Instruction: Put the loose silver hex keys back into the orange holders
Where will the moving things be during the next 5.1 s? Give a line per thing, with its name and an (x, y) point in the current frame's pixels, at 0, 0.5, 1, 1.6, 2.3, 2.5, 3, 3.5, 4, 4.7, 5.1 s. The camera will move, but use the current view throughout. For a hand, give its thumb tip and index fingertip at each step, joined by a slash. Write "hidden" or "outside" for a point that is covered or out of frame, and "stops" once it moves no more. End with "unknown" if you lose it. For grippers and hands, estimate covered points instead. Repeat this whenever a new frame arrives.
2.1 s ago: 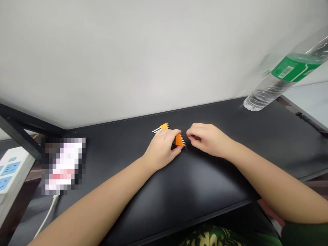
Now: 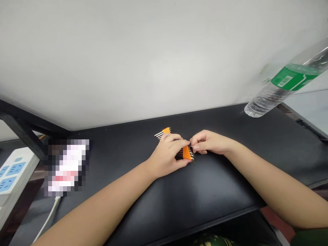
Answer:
orange hex key holder: (187, 153) (186, 150) (185, 147) (196, 137) (207, 122) stops
orange hex key holder: (167, 131) (167, 131) (167, 131) (169, 133) (181, 140) (182, 143) (177, 141) (182, 146) (182, 145) (177, 139) (180, 142)
left hand: (189, 159)/(190, 144) (188, 155)/(188, 142) (186, 153)/(185, 141) (173, 139)/(171, 125) (183, 147)/(186, 133) (185, 151)/(188, 136) (178, 147)/(180, 135) (184, 153)/(186, 138) (183, 152)/(185, 140) (179, 144)/(177, 134) (181, 148)/(182, 135)
right hand: (193, 149)/(196, 151) (187, 144)/(191, 150) (187, 146)/(189, 151) (195, 133)/(199, 137) (190, 137)/(188, 137) (186, 138)/(187, 141) (194, 131)/(197, 134) (193, 136)/(193, 134) (193, 143)/(190, 141) (192, 139)/(190, 135) (192, 141)/(186, 138)

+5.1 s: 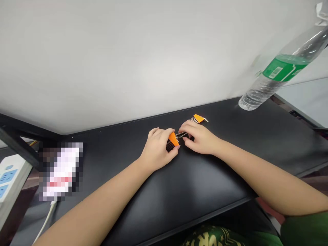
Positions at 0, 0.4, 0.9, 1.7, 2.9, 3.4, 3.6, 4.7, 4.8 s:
right hand: (186, 138)/(180, 135) (185, 140)/(182, 139) (191, 137)/(189, 138) (191, 134)/(187, 132) (191, 140)/(185, 135) (184, 144)/(179, 143) (183, 145)/(181, 147) (195, 141)/(191, 134) (192, 142)/(187, 134)

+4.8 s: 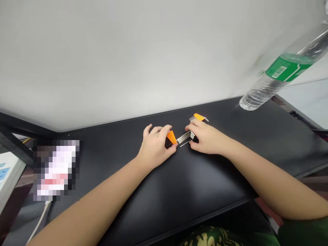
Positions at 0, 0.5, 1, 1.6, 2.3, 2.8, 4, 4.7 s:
small silver hex key: hidden hidden (181, 143) (186, 141) (188, 143) stops
thin silver hex key: hidden hidden hidden hidden hidden (181, 144) (186, 148) (188, 143)
right hand: (192, 141)/(187, 133) (187, 140)/(183, 138) (185, 146)/(183, 149) (195, 141)/(194, 143) (192, 141)/(186, 139) (186, 144)/(182, 144) (192, 145)/(187, 137) (197, 132)/(195, 133)

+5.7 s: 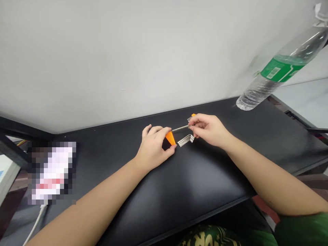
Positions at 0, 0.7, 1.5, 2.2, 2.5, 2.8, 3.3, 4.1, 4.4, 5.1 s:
large silver hex key: (181, 128) (176, 134) (174, 131) (171, 130) (172, 131) hidden hidden (172, 129) stops
silver hex key: (183, 139) (184, 138) (184, 137) (179, 132) (178, 134) (177, 136) (175, 137) (173, 132) stops
silver hex key: (184, 140) (184, 140) (184, 140) (184, 140) (184, 140) hidden hidden (187, 135) (179, 134) (177, 137)
right hand: (191, 129)/(190, 127) (186, 136)/(175, 137) (195, 135)/(194, 137) (190, 130)/(186, 133) (191, 132)/(182, 134) (183, 138)/(176, 138) (181, 136)/(178, 141) (196, 136)/(197, 135) (189, 130)/(188, 134) (189, 134)/(182, 137)

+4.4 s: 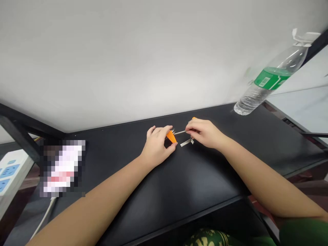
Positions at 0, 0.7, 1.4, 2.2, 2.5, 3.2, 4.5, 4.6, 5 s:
silver hex key: (180, 133) (180, 136) (178, 136) (175, 134) (174, 134) (175, 135) stops
silver hex key: (186, 141) (186, 141) (186, 141) (181, 135) (182, 134) (180, 137) (177, 138) stops
small silver hex key: (187, 143) (187, 143) (187, 143) (187, 143) (187, 143) (187, 143) (186, 142) (187, 143) (190, 137)
right hand: (190, 132)/(188, 135) (190, 135)/(183, 138) (193, 137)/(190, 139) (189, 134)/(190, 136) (192, 133)/(191, 137) (190, 136)/(185, 140) (194, 139)/(192, 141) (194, 140)/(192, 141) (198, 140)/(198, 140)

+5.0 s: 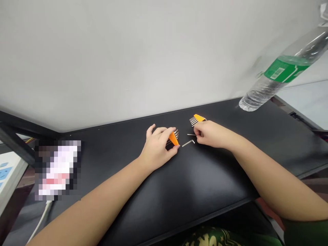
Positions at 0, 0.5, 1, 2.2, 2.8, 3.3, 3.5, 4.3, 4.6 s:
small silver hex key: (192, 135) (182, 138) (182, 139) (182, 142) hidden hidden hidden hidden hidden
small silver hex key: (188, 143) (188, 143) (188, 143) hidden (186, 143) (189, 139) (182, 142) stops
right hand: (200, 138)/(200, 139) (190, 137)/(190, 141) (189, 136)/(190, 141) (184, 142)/(183, 146) (192, 139)/(193, 144) (197, 141)/(197, 143) (192, 141)/(192, 145) (192, 140)/(191, 144) (187, 143)/(183, 147)

